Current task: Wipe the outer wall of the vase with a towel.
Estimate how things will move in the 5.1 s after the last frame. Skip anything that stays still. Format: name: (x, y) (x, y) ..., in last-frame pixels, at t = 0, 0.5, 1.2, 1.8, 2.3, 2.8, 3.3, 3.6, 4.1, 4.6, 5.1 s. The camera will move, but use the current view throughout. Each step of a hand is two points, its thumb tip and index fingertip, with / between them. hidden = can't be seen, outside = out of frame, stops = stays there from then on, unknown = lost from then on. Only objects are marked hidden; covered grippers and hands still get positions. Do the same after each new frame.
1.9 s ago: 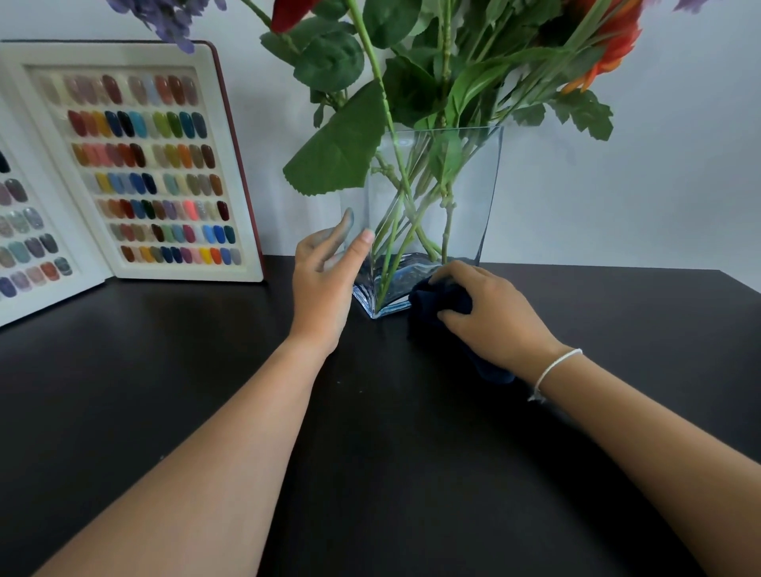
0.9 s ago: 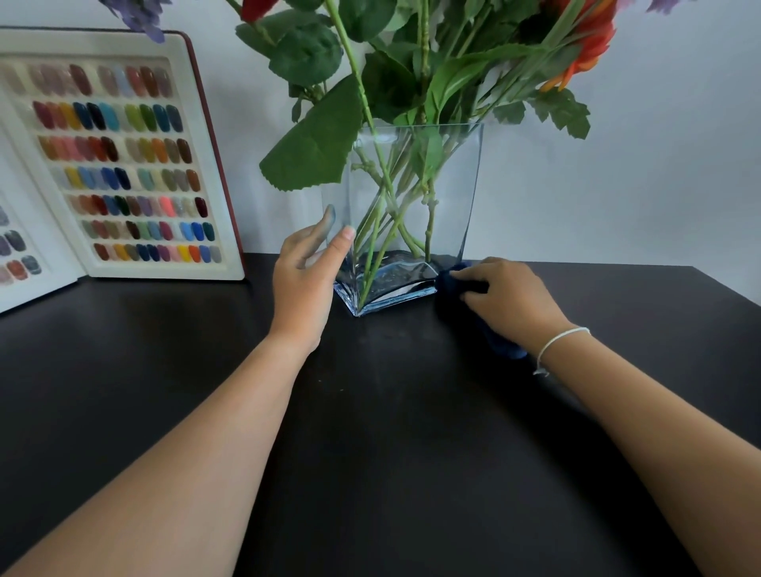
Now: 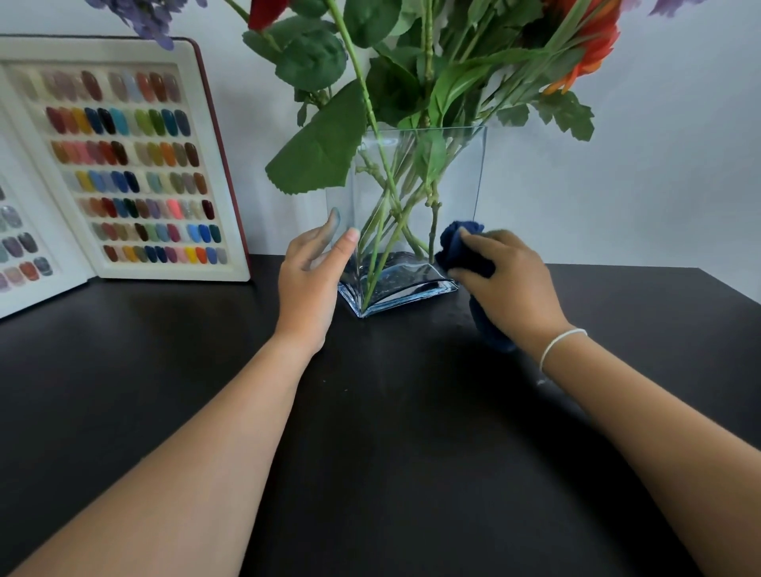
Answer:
dark blue towel: (468, 264) (436, 227) (380, 314) (404, 324) (475, 319) (398, 338) (450, 321) (467, 314) (480, 192) (467, 262) (480, 266)
right hand: (452, 269)/(457, 231) (426, 212)/(423, 176) (379, 313)/(361, 287) (383, 299)/(381, 288) (452, 283)/(449, 278) (371, 311)/(370, 294) (426, 295)/(422, 280) (450, 282)/(445, 272) (483, 179)/(492, 138) (462, 251)/(454, 227) (468, 224)/(456, 209)

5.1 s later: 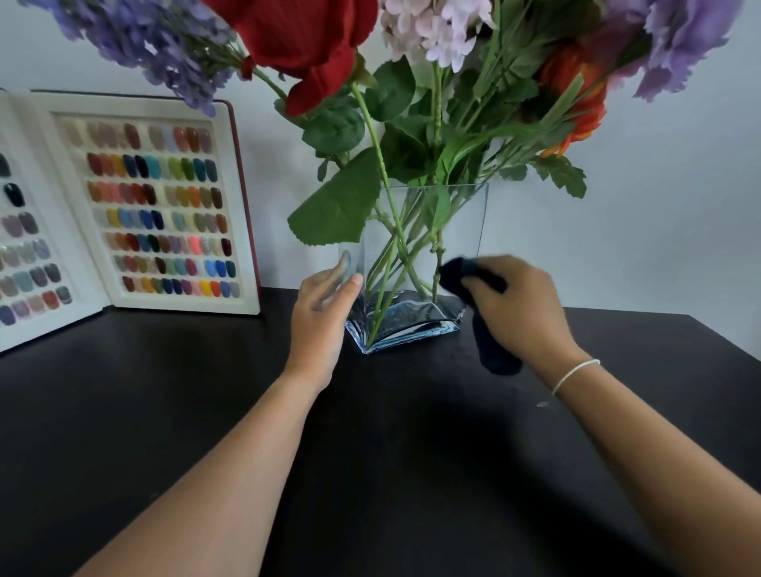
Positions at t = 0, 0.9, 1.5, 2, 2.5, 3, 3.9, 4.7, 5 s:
dark blue towel: (482, 315) (408, 336) (385, 326) (474, 357) (490, 365) (490, 365) (490, 365) (376, 340) (369, 346)
glass vase with flowers: (411, 267) (412, 264) (414, 262) (414, 265) (415, 265) (408, 260) (404, 255) (407, 249) (408, 249)
left hand: (360, 275)/(355, 252) (360, 273)/(351, 250) (350, 284)/(352, 250) (355, 276)/(355, 250) (375, 286)/(347, 245) (353, 273)/(338, 244) (341, 279)/(342, 251) (340, 278)/(342, 260) (342, 278)/(342, 260)
right hand: (470, 273)/(459, 258) (407, 329)/(392, 308) (388, 335)/(374, 312) (454, 331)/(446, 318) (469, 299)/(474, 268) (472, 315)/(456, 279) (455, 322)/(457, 270) (368, 333)/(359, 304) (362, 329)/(354, 309)

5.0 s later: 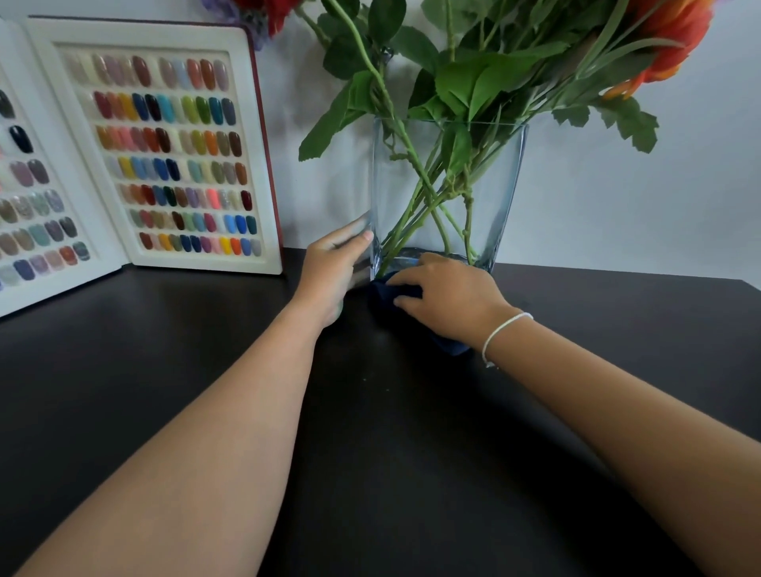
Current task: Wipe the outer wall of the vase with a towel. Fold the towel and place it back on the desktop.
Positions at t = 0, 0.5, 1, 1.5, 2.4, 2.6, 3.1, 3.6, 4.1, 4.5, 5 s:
dark blue towel: (402, 305) (478, 320) (387, 294) (385, 291) (558, 321) (639, 360) outside hidden hidden hidden hidden
glass vase with flowers: (442, 202) (429, 209) (450, 203) (447, 202) (540, 174) stops
left hand: (370, 235)/(368, 215) (366, 236)/(363, 220) (362, 235)/(374, 209) (359, 237)/(374, 212) (368, 250)/(364, 229) (436, 304)/(447, 279) outside unknown
right hand: (392, 288)/(382, 268) (469, 296)/(461, 288) (388, 284)/(387, 269) (395, 285)/(393, 269) (543, 304)/(544, 265) (599, 336)/(642, 274) outside outside unknown

